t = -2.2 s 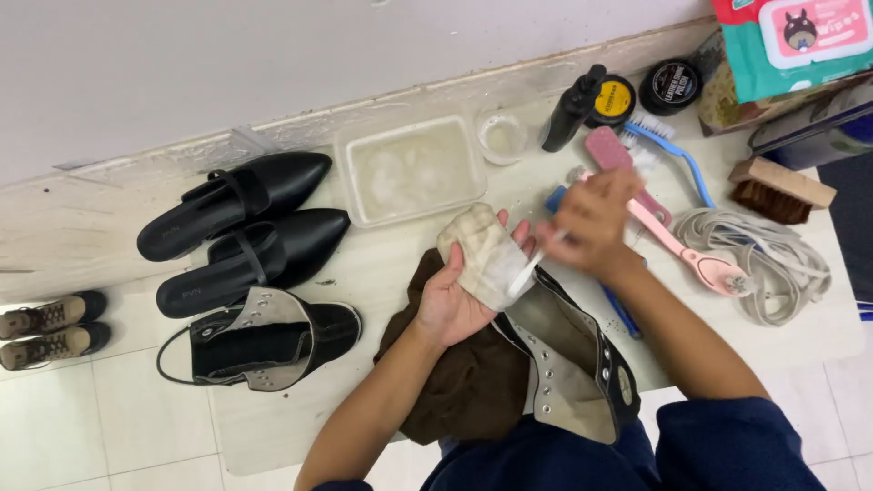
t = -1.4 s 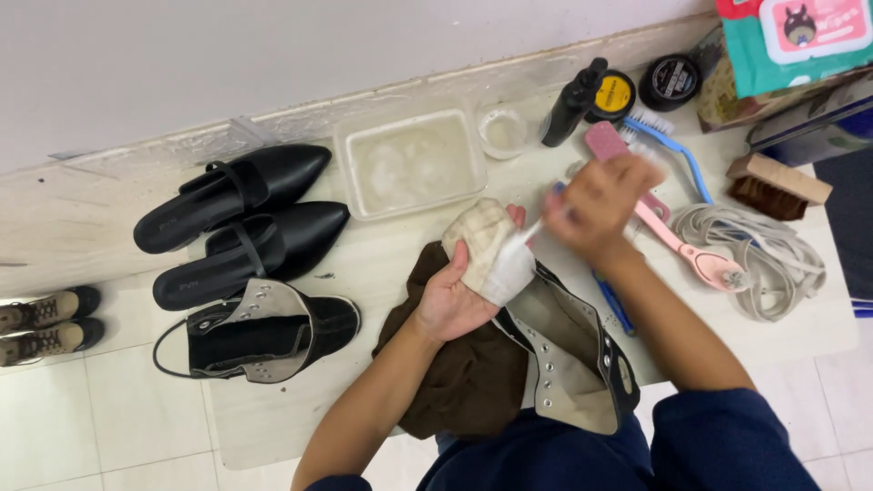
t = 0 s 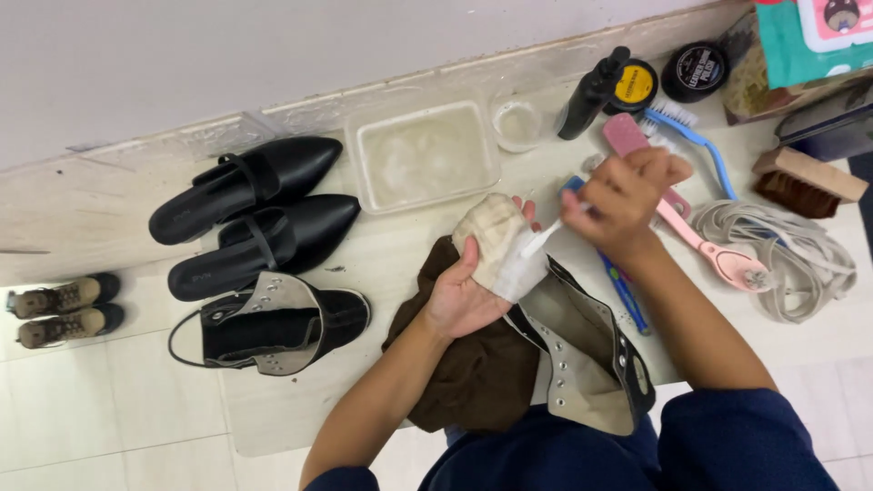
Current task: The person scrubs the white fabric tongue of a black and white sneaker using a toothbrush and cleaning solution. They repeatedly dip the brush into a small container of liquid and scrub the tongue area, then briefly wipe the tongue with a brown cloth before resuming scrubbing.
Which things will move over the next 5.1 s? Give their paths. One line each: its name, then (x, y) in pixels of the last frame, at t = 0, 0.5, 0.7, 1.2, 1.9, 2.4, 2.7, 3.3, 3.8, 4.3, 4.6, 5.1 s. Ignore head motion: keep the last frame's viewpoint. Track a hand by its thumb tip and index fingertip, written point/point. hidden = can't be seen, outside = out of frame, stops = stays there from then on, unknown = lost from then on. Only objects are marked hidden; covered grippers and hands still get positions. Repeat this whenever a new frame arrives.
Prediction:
white toothbrush: (551, 230) (524, 285) (536, 268) (562, 234) (528, 282) (544, 263) stops
right hand: (561, 190)/(590, 204) (531, 261)/(553, 254) (537, 240)/(564, 242) (575, 194)/(603, 207) (527, 249)/(558, 257) (548, 222)/(578, 237) (548, 224)/(583, 241) (547, 226)/(580, 244) (542, 228)/(574, 241) stops

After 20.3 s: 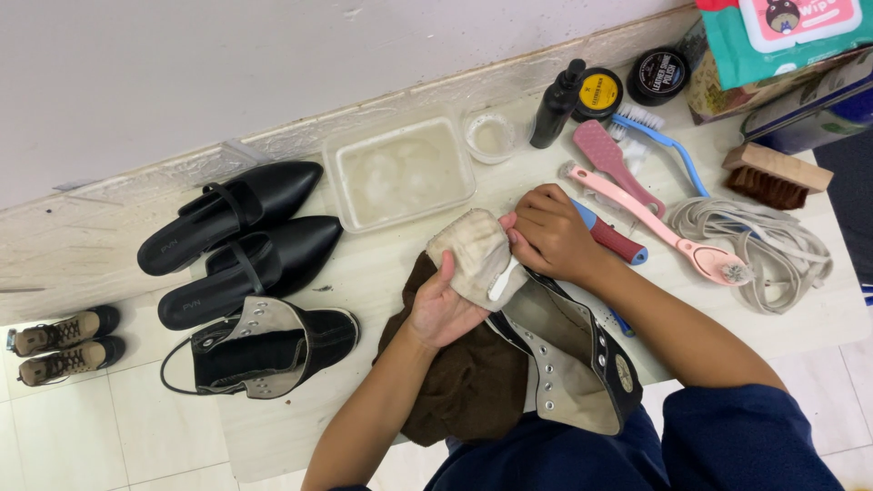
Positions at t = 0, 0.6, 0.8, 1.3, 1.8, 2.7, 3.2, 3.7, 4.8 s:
white toothbrush: (509, 269) (509, 270) (518, 267) (510, 126) (510, 142) (527, 240) (519, 257) (508, 293) (514, 279)
black and white high-top sneaker: (558, 342) (559, 344) (556, 343) (552, 346) (550, 347) (543, 342) (549, 336) (545, 338) (542, 333)
left hand: (443, 239)/(504, 221) (443, 238)/(508, 222) (441, 241)/(506, 218) (446, 244)/(509, 221) (455, 247)/(510, 224) (446, 245)/(496, 215) (449, 239)/(492, 206) (444, 233)/(499, 213) (440, 226)/(497, 215)
right hand: (506, 229)/(520, 238) (507, 229)/(523, 238) (519, 231)/(537, 236) (541, 115)/(543, 129) (519, 124)/(545, 134) (534, 205)/(561, 214) (497, 274)/(521, 275) (520, 241)/(534, 263) (534, 223)/(556, 230)

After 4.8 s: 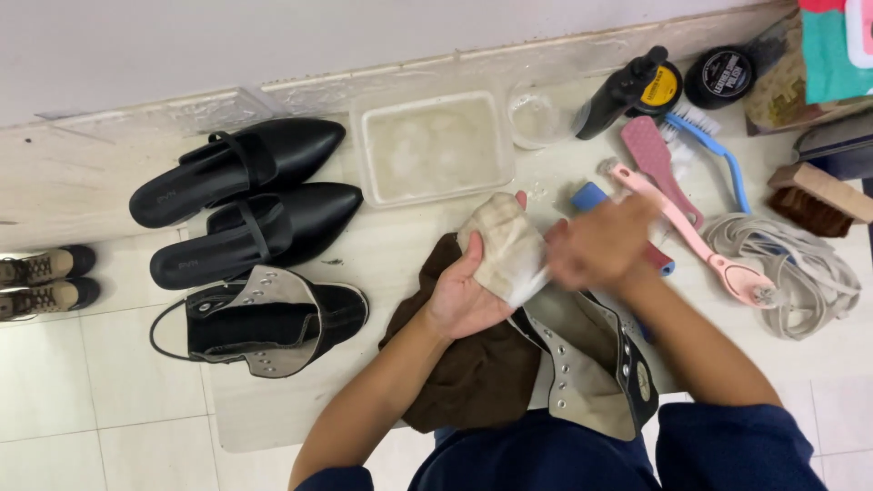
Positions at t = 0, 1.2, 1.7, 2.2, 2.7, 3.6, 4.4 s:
white toothbrush: (540, 277) (527, 296) (476, 141) (523, 109) (537, 249) (523, 275) (544, 244)
left hand: (474, 213)/(540, 209) (474, 222)/(537, 217) (482, 242)/(543, 217) (479, 235)/(549, 225) (481, 230)/(541, 223) (484, 228)/(544, 220) (483, 230)/(546, 229)
right hand: (572, 221)/(592, 231) (530, 259)/(552, 272) (520, 120)/(505, 134) (568, 103)/(554, 118) (551, 209)/(576, 225) (532, 236)/(554, 243) (550, 200)/(580, 220)

